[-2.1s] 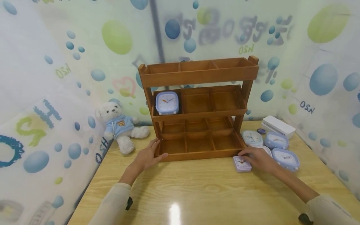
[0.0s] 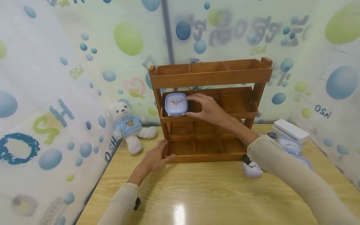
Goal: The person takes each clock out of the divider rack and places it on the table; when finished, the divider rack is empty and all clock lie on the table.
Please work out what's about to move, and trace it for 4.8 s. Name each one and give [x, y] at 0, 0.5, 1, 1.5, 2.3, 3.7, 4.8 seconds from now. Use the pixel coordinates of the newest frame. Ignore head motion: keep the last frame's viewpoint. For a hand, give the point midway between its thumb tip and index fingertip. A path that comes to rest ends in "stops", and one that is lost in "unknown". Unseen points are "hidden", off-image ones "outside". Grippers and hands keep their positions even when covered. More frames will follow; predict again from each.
light blue rounded square alarm clock: [176, 104] [177, 104] [178, 103] [183, 103] [209, 113] [239, 156] [236, 164]
right hand: [183, 107] [171, 107] [172, 106] [178, 107] [206, 116] [235, 161] [232, 165]

